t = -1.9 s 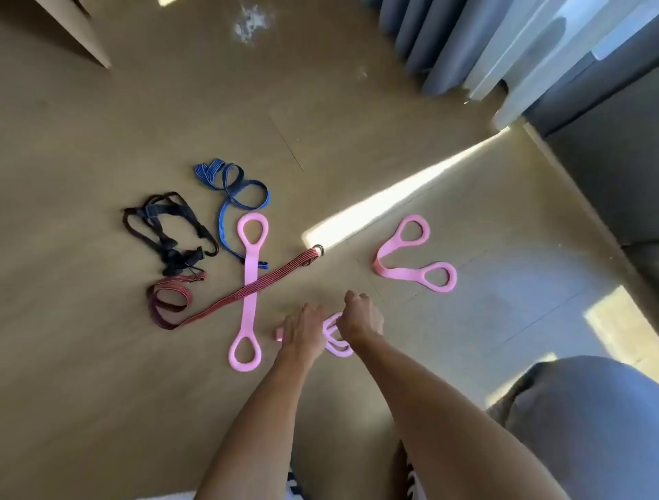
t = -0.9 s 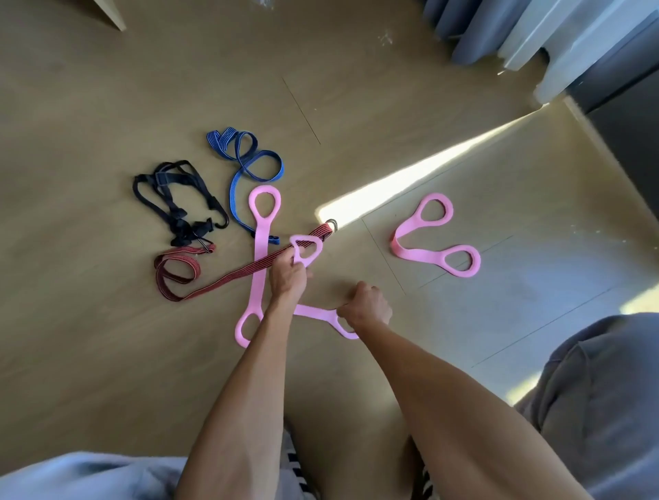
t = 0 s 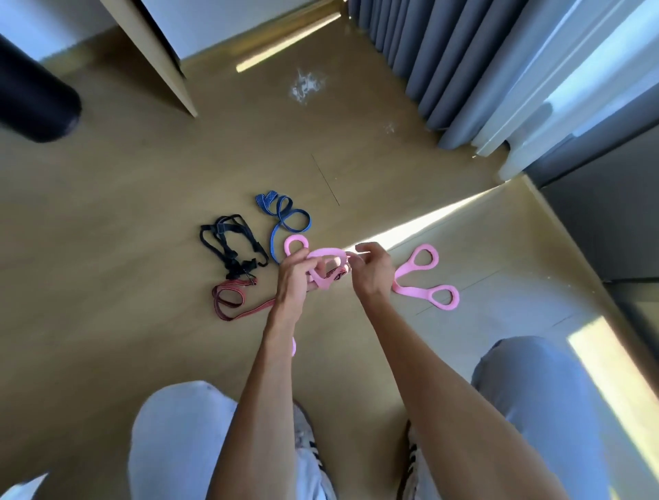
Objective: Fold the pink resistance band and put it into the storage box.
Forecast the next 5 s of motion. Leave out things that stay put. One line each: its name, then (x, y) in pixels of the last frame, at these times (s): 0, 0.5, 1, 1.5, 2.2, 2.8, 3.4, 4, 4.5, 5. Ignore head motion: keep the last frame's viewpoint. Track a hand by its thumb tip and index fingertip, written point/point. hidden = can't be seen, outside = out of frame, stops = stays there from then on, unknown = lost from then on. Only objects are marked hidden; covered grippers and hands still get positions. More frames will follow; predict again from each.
pink figure-eight resistance band: (325, 268) hidden hidden hidden hidden outside outside stops

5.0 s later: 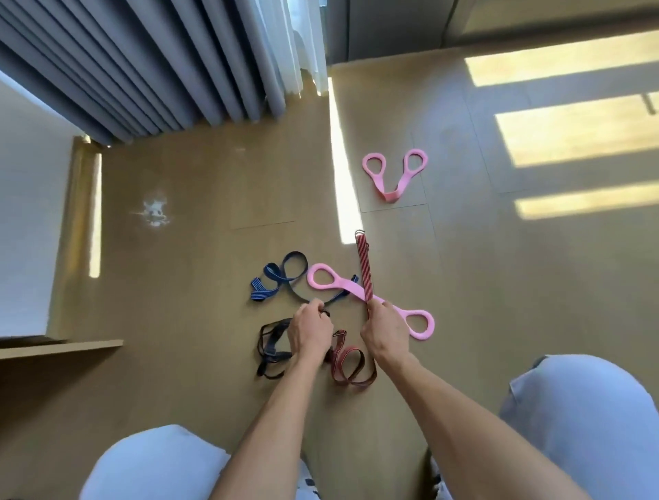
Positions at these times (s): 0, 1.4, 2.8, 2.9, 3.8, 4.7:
pink figure-eight resistance band: (367, 296) (340, 265) hidden hidden hidden hidden
left hand: (318, 313)/(321, 304) (341, 270)/(324, 243) unknown
right hand: (378, 320)/(372, 315) (366, 247)/(352, 261) unknown

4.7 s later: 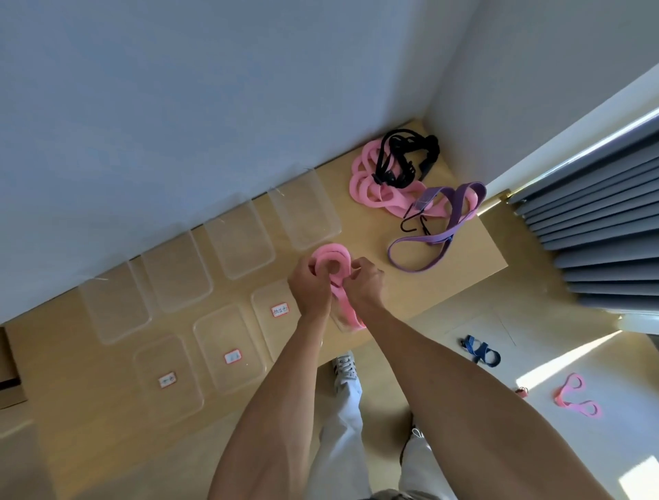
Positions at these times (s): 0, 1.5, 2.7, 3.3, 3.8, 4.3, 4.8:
pink figure-eight resistance band: (568, 400) (568, 400) (568, 400) (568, 400) (569, 405) (593, 411) outside
left hand: (323, 265)/(322, 269) outside outside (622, 413)/(620, 411) (575, 389)/(575, 382) (602, 404)/(605, 409) outside
right hand: (349, 279)/(347, 271) outside outside (639, 443)/(637, 431) (593, 421)/(600, 414) (616, 423)/(612, 420) outside

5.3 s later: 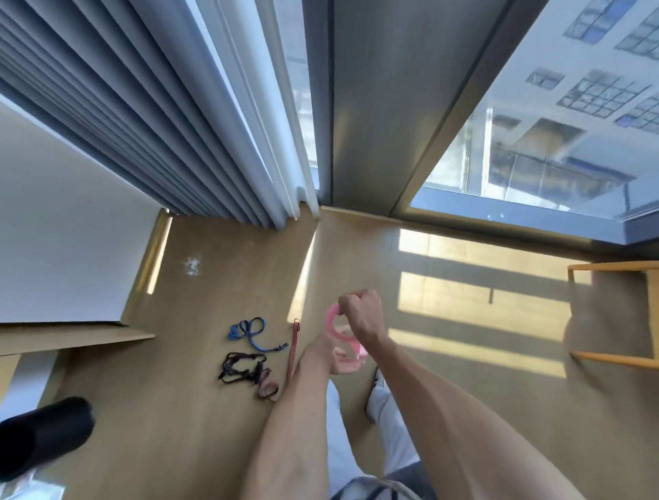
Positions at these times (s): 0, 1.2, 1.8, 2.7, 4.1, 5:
pink figure-eight resistance band: (346, 338) (252, 274) (164, 362) outside outside outside
left hand: (339, 337)/(350, 338) (218, 248)/(231, 245) (111, 352)/(111, 335) outside outside outside
right hand: (343, 305)/(343, 316) (250, 274)/(244, 276) (110, 352)/(114, 323) outside outside outside

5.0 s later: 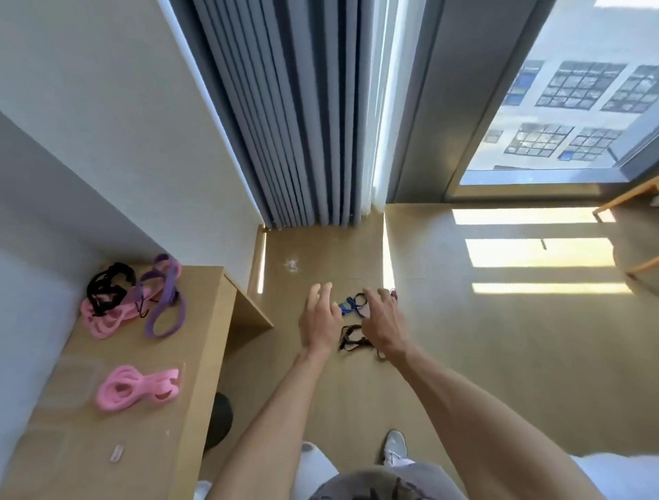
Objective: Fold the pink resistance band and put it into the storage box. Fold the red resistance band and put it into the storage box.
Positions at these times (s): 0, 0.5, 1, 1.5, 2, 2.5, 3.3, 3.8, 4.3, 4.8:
red striped resistance band: (381, 355) (381, 355) (381, 355) (381, 355) (381, 355) (408, 350) (413, 320) (414, 335) stops
black strap harness: (354, 338) (354, 338) (354, 338) (354, 338) (354, 338) (354, 338) (402, 300) (392, 317) (390, 325) (388, 321)
left hand: (331, 304)/(328, 285) (398, 267)/(395, 254) (394, 234)/(392, 226) (396, 263)/(388, 258) (393, 326)/(389, 324) (392, 345)/(386, 344) (411, 303)/(411, 302) (403, 326)/(404, 323) (402, 327)/(403, 324) (398, 326)/(396, 319)
right hand: (376, 321)/(366, 293) (437, 272)/(427, 259) (430, 232)/(415, 224) (425, 246)/(409, 243) (402, 306)/(393, 305) (402, 324)/(397, 324) (411, 291)/(412, 295) (408, 315)/(407, 318) (406, 323)/(404, 323) (405, 317)/(404, 319)

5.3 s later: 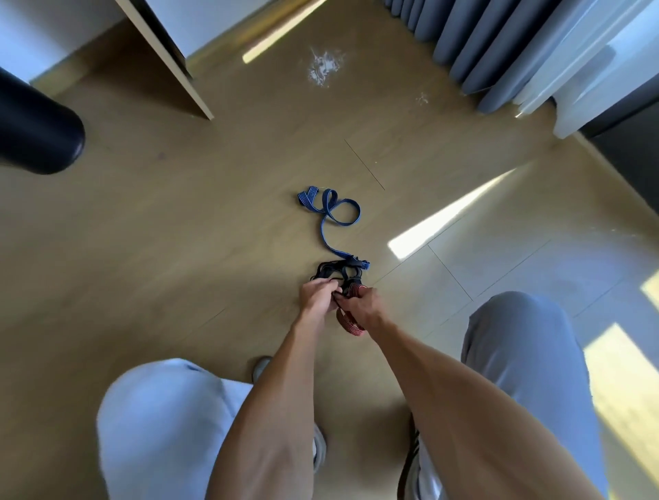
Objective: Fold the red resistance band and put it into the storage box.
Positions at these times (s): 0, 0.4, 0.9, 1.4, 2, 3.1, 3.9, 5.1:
black strap harness: (338, 276) (307, 298) (115, 433) (115, 433) (115, 433) hidden hidden hidden
left hand: (335, 288)/(338, 286) (278, 248)/(275, 257) unknown
right hand: (336, 294)/(347, 302) (262, 274)/(286, 292) unknown

